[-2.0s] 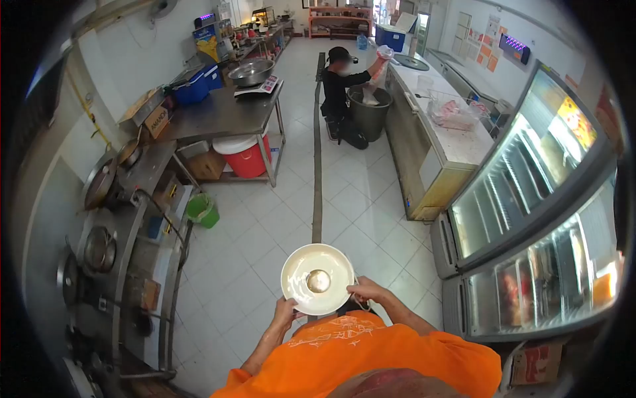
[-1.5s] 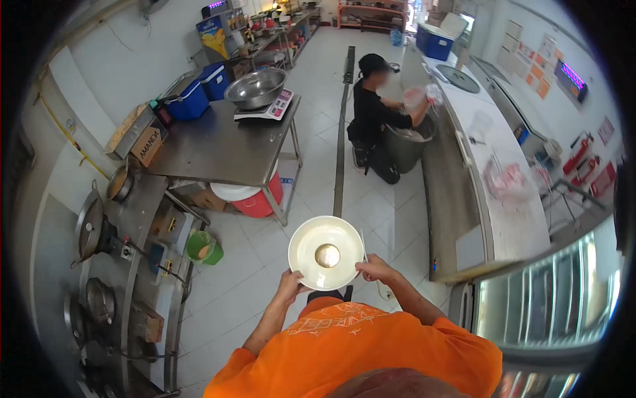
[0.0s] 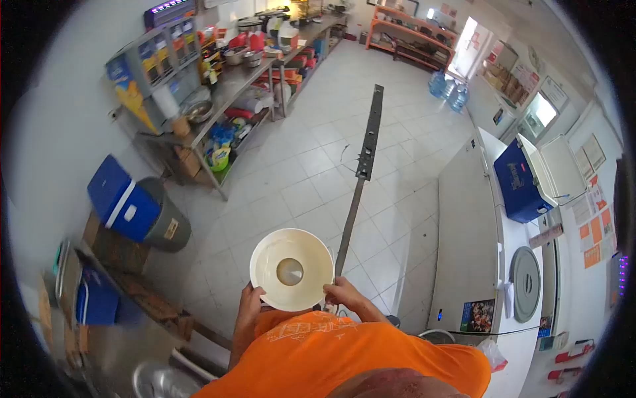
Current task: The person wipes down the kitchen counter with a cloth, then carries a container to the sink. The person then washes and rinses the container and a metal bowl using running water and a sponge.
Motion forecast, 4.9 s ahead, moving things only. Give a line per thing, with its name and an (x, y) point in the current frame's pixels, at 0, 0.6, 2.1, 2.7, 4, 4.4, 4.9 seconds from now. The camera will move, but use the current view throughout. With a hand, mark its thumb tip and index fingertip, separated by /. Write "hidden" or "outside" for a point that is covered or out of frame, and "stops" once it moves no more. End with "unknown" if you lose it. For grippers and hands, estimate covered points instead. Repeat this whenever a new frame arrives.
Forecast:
cream plastic bowl-shaped appliance with cord: (291, 270) (330, 113) (355, 33) (355, 22) (344, 8) outside outside
left hand: (263, 289)/(265, 279) (317, 107)/(316, 110) (350, 27)/(350, 29) (352, 18)/(351, 19) (343, 5)/(342, 6) outside outside
right hand: (324, 285)/(323, 289) (353, 108)/(351, 112) (364, 30)/(364, 32) (363, 18)/(362, 20) (350, 6)/(350, 7) outside outside

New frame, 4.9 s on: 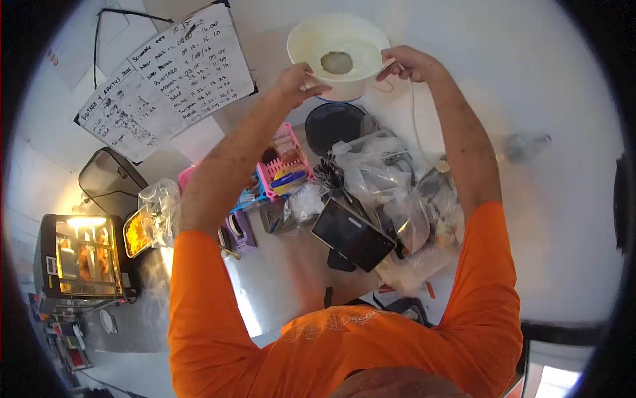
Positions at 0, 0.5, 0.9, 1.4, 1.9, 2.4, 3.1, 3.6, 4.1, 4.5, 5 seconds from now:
cream plastic bowl-shaped appliance with cord: (338, 57) (331, 103) (334, 117) (334, 114) (331, 120) (331, 120) hidden hidden hidden hidden hidden
left hand: (313, 71)/(315, 70) (319, 115)/(319, 112) (322, 126)/(322, 127) (319, 115)/(314, 122) (250, 327)/(252, 318) outside outside outside/(147, 397) outside outside (105, 395)/(108, 395)
right hand: (383, 58)/(380, 63) (359, 108)/(357, 109) (358, 115)/(358, 116) (360, 100)/(365, 96) (254, 235)/(250, 230) (212, 362)/(207, 351) outside (137, 369)/(139, 367) (111, 371)/(112, 370) (103, 378)/(104, 377) (96, 372)/(96, 372)

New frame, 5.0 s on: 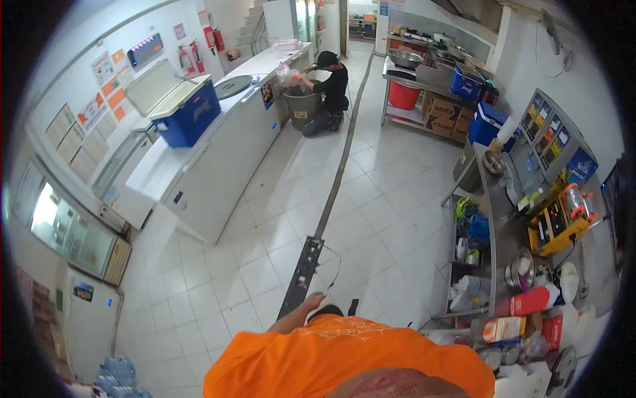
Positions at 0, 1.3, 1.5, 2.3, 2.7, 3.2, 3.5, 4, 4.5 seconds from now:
left hand: (325, 296)/(321, 293) (345, 110)/(342, 115) (362, 80)/(361, 84) (353, 52)/(352, 55) (352, 48)/(352, 51) (340, 49)/(337, 52) (354, 40)/(354, 41) (351, 39)/(350, 41) (361, 30)/(361, 31)
right hand: (393, 330)/(393, 334) (389, 82)/(389, 84) (382, 67)/(382, 69) (368, 65)/(369, 66) (374, 62)/(375, 62) (366, 44)/(365, 46) (373, 48)/(374, 49) (372, 36)/(372, 37) (376, 38)/(376, 39)

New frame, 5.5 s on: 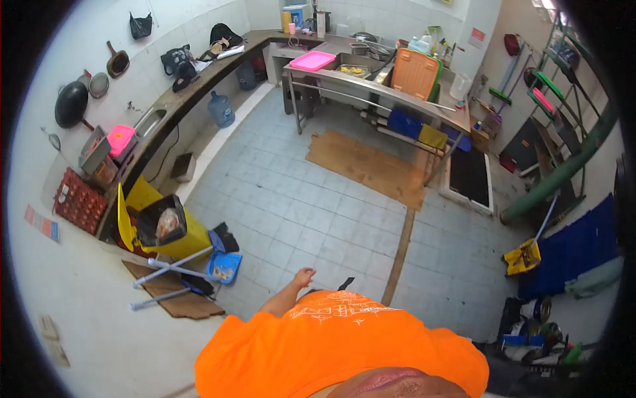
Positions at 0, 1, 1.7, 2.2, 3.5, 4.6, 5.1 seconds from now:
pink plastic tray: (312, 61) (316, 52) (322, 37) (343, 18) (342, 25) stops
stacked round metal bowls: (378, 49) (378, 49) (378, 49) (378, 49) (370, 55) (360, 91) (362, 90)
left hand: (314, 270)/(312, 269) (306, 68)/(305, 73) (315, 46)/(314, 46) (342, 24)/(341, 25) (357, 58)/(359, 62) (351, 92)/(351, 94) (353, 90)/(353, 93)
right hand: (393, 312)/(392, 317) (377, 100)/(376, 100) (355, 65)/(355, 67) (361, 66)/(361, 67) (372, 58)/(373, 61) (358, 90)/(356, 90) (358, 90)/(358, 91)

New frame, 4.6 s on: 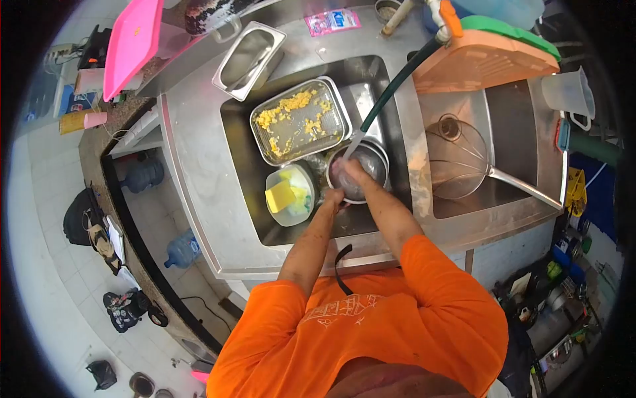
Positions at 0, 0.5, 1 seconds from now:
left hand: (343, 190)/(344, 189) (345, 186)/(347, 186) (362, 194)/(340, 168)

